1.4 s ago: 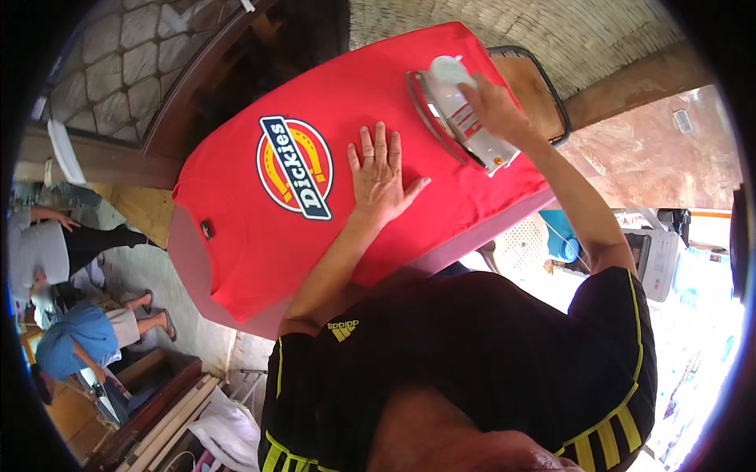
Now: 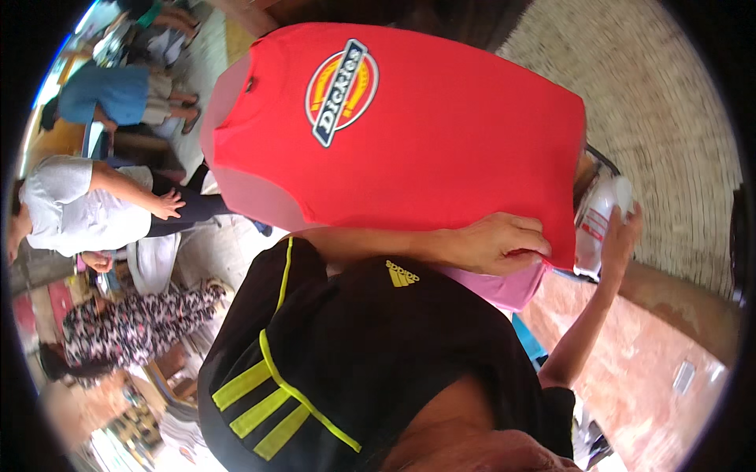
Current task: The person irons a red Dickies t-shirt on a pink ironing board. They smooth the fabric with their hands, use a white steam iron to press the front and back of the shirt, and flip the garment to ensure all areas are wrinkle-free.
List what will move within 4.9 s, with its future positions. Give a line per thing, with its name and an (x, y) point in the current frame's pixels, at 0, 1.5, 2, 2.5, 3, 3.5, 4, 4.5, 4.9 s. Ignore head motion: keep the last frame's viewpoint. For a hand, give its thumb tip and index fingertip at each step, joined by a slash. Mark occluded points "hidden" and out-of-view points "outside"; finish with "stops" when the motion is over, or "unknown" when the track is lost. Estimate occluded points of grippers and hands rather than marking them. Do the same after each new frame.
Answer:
red Dickies t-shirt: (413, 139) (368, 174) (383, 193) (347, 162) (366, 133) (547, 344) stops
left hand: (533, 261)/(544, 255) (198, 191)/(209, 176) (235, 225)/(235, 210) (251, 86)/(245, 89) (263, 79)/(260, 68) (450, 136)/(459, 130) outside outside outside
right hand: (616, 210)/(634, 203) (574, 298)/(575, 294) (502, 327)/(503, 316) (410, 75)/(415, 60) (372, 62)/(372, 49) (513, 211)/(520, 208) (394, 352)/(398, 352) (326, 340)/(328, 339) (349, 340)/(349, 338)

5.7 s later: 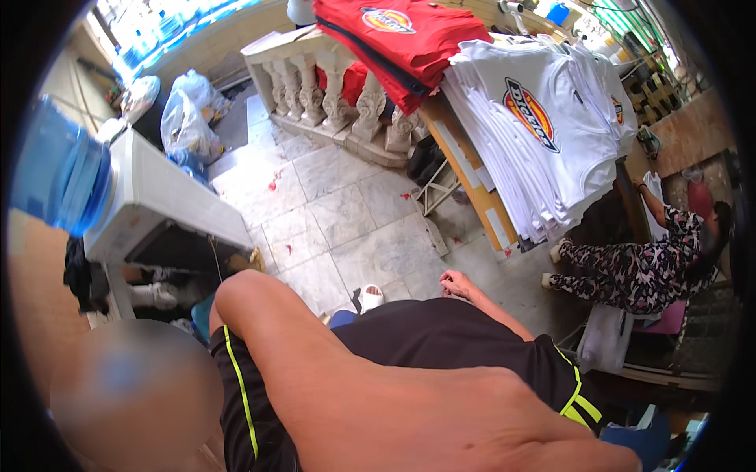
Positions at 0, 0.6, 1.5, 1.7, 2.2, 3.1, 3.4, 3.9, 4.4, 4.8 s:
left hand: outside/(581, 452) (300, 59)/(316, 66) (344, 13)/(345, 7) (366, 8)/outside (368, 21)/(376, 10) (397, 5)/(409, 1) (403, 40)/(424, 34) (422, 60)/(429, 62) (462, 207)/(464, 215) (511, 314)/(509, 321)
right hand: (442, 285)/(441, 283) (388, 79)/(387, 77) (369, 44)/(378, 33) (393, 3)/outside (411, 10)/(407, 8) (472, 31)/(488, 32) (394, 59)/(411, 51) (391, 106)/(397, 101) (395, 243)/(401, 246) (343, 295)/(346, 302)

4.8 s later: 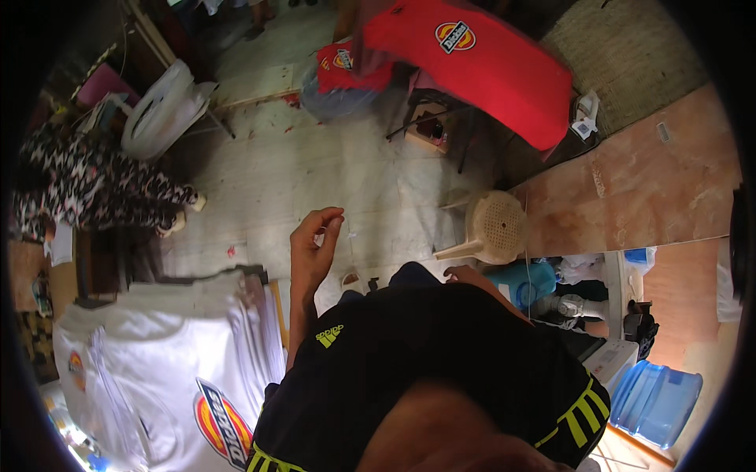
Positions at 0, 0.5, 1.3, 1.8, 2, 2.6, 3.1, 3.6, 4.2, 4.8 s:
red Dickies t-shirt: (482, 59) (482, 59) (470, 52) (465, 39) (460, 35) (448, 31) (452, 34) (467, 55) (476, 59) (471, 65)
left hand: (337, 220)/(339, 212) (403, 74)/(404, 73) (409, 0)/outside outside outside (382, 2)/outside (380, 2)/outside (408, 7)/outside (469, 17)/(467, 17) (464, 19)/(462, 17)
right hand: (447, 282)/(443, 275) (501, 133)/(501, 127) (480, 25)/(481, 22) (476, 24)/(475, 21) (470, 19)/(470, 14) outside outside outside (489, 36)/(492, 33) (539, 75)/(554, 74)

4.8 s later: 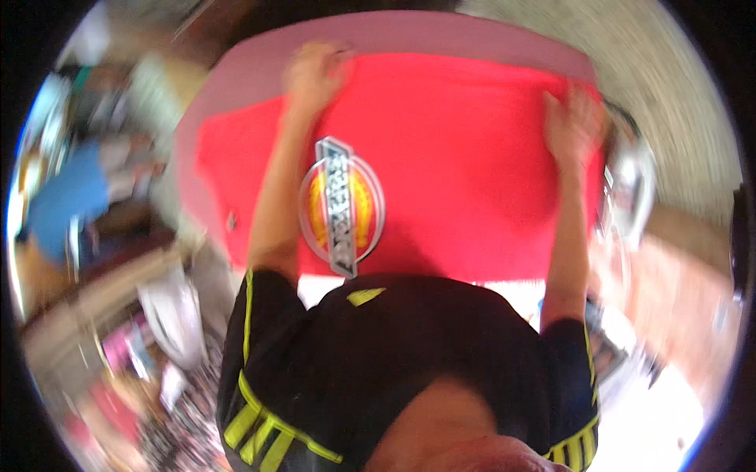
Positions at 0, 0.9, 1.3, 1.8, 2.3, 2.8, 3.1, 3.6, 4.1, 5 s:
white steam iron: (627, 189) (627, 189) (622, 199) (622, 229) (596, 128) (586, 157) (574, 116) (569, 138) (591, 98) (437, 66)
left hand: (350, 55)/(343, 48) (518, 112)/(524, 90) (519, 120)/(524, 80) (519, 116)/(523, 77) (526, 117)/(526, 76) (508, 98)/(506, 61) (501, 89)/(501, 56) (481, 70)/(485, 42) (414, 61)/(418, 33) (271, 67)/(265, 62)
right hand: (547, 99)/(573, 84) (561, 108)/(587, 97) (636, 195)/(644, 190) (636, 219)/(637, 217) (615, 101)/(622, 105) (601, 133)/(605, 136) (584, 71)/(596, 73) (568, 102)/(579, 108) (602, 95)/(604, 83) (426, 41)/(443, 26)

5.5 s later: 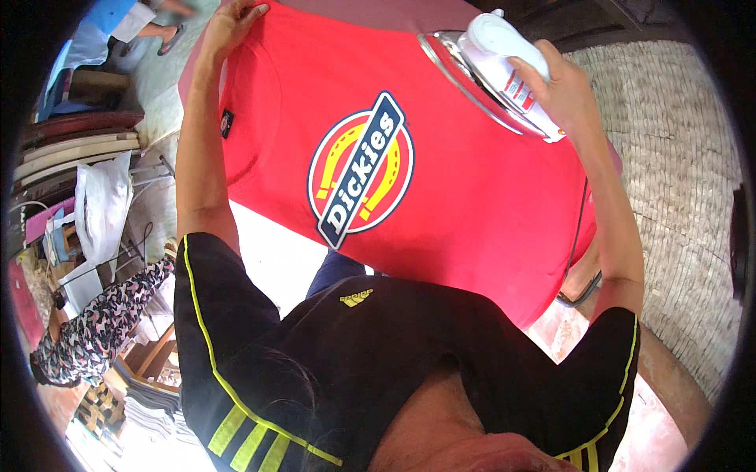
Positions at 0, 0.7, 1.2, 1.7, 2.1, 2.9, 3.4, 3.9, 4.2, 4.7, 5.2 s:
white steam iron: (502, 77) (317, 17) (283, 15) (280, 18) (285, 16) (337, 27) (289, 42) (331, 12) (616, 84) (542, 182) (484, 114)
left hand: (260, 11)/(255, 15) (251, 26)/(241, 26) (245, 37)/(237, 37) (241, 42)/(233, 41) (238, 41)/(227, 49) (244, 33)/(244, 34) (317, 160)/(294, 131) (302, 155)/(279, 125) (381, 63)/(374, 26) (391, 52)/(394, 22) (373, 39)/(375, 14)
right hand: (511, 62)/(526, 54) outside outside outside outside (336, 12)/outside (269, 24)/outside outside (632, 54)/(635, 46) (558, 171)/(571, 168) (491, 109)/(517, 111)

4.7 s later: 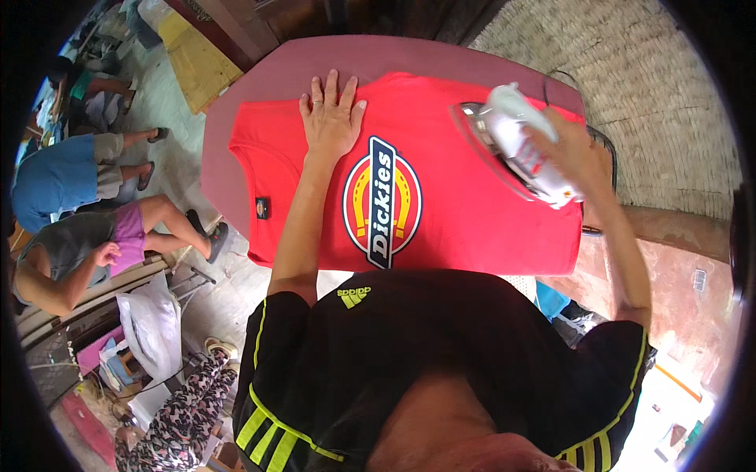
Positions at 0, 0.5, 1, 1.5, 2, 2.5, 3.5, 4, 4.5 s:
white steam iron: (520, 147) (452, 119) (457, 124) (483, 110) (536, 190) (592, 205) (464, 223) (555, 216) (645, 211)
left hand: (363, 103)/(353, 78) (345, 98)/(336, 78) (399, 70)/(396, 65) (388, 71)/(387, 60) (438, 111)/(437, 76) (478, 201)/(475, 156) (403, 239)/(390, 208) (474, 192)/(474, 159) (586, 227)/(595, 196)
right hand: (526, 132)/(536, 124) (455, 113)/(475, 104) (466, 111)/(480, 114) (485, 101)/(498, 94) (544, 190)/(554, 183) (609, 192)/(622, 178) (472, 223)/(478, 208) (571, 209)/(566, 209) (666, 205)/(659, 206)

